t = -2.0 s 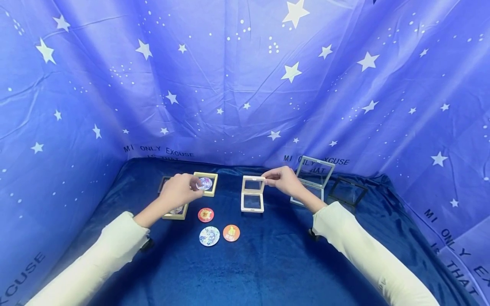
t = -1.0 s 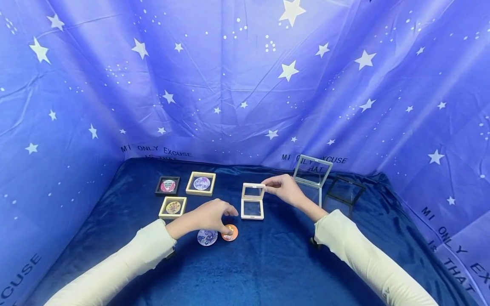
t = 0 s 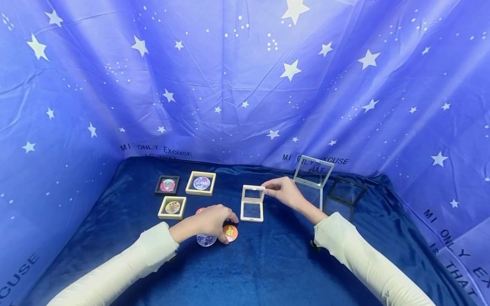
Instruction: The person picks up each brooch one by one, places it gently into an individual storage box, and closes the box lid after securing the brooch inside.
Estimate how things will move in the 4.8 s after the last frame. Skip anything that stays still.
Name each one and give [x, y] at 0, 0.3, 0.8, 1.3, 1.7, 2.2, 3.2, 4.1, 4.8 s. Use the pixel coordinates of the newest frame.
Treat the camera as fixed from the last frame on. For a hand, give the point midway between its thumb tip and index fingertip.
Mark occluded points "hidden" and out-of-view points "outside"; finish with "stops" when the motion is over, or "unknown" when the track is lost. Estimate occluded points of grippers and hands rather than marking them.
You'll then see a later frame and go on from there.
orange round brooch: [230, 233] [230, 233] [229, 233] [229, 233] [230, 230] [231, 227] [236, 213] [244, 205] [250, 204]
left hand: [240, 234] [239, 234] [239, 235] [238, 237] [238, 234] [239, 231] [244, 216] [254, 208] [259, 206]

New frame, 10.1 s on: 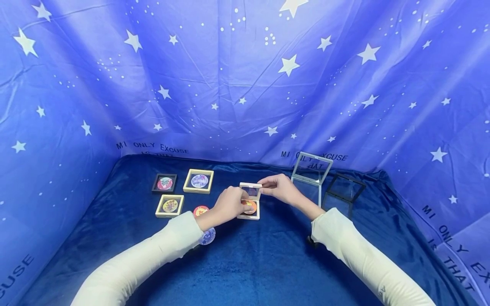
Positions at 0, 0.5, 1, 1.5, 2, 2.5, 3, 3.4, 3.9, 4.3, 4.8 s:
left hand: [258, 206] [256, 184] [249, 187] [251, 187] [250, 188] [250, 189] stops

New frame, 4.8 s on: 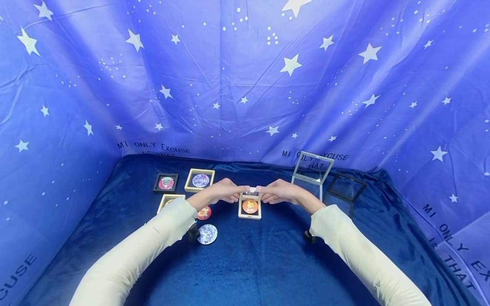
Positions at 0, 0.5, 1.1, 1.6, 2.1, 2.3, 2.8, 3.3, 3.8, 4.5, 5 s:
orange round brooch: [250, 207] [250, 207] [250, 207] [251, 207] [250, 206] [250, 206] [250, 206] [250, 206] [250, 207] [251, 206] [244, 198]
left hand: [252, 192] [251, 198] [252, 207] [249, 213] [249, 213] [250, 213] [252, 212] [252, 213] [248, 204] [246, 212] [241, 203]
right hand: [265, 192] [264, 199] [263, 204] [264, 206] [264, 207] [264, 207] [264, 208] [263, 208] [263, 208] [276, 188] [318, 164]

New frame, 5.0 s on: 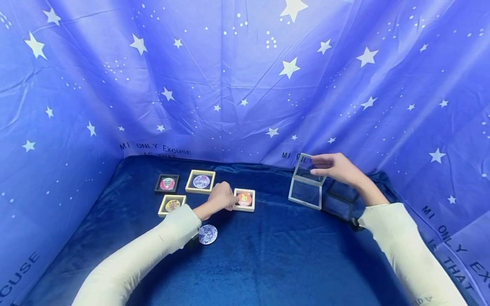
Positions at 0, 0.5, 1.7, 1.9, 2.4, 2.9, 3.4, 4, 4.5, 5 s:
orange round brooch: [244, 199] [234, 183] [230, 179] stops
small pale pink hinged box: [244, 201] [234, 184] [230, 180] stops
large black hinged box: [340, 199] [340, 199] [341, 199] [340, 199] [341, 199] [341, 199] [347, 197] [350, 188] [326, 180] [296, 179]
left hand: [241, 203] [231, 187] [227, 183] [227, 183] [228, 183] [227, 182] [223, 183] [219, 198] [211, 208] [208, 213]
right hand: [317, 165] [358, 166] [369, 185] [369, 185] [369, 185] [369, 184] [373, 181] [377, 171] [353, 161] [321, 161]

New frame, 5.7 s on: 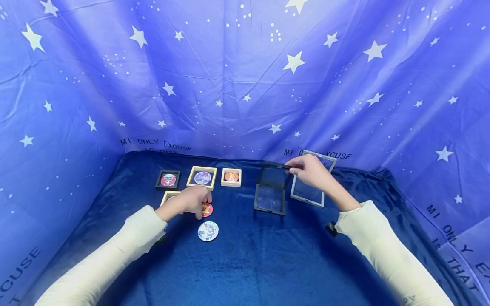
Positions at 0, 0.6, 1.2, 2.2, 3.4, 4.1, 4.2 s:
red and gold round brooch: [205, 210] [206, 209] [207, 208] [216, 204] [250, 206] [254, 210] [254, 210]
large black hinged box: [271, 188] [258, 197] [253, 200] stops
left hand: [210, 212] [211, 211] [213, 211] [222, 207] [257, 208] [261, 212] [261, 212]
right hand: [295, 168] [278, 177] [270, 181] stops

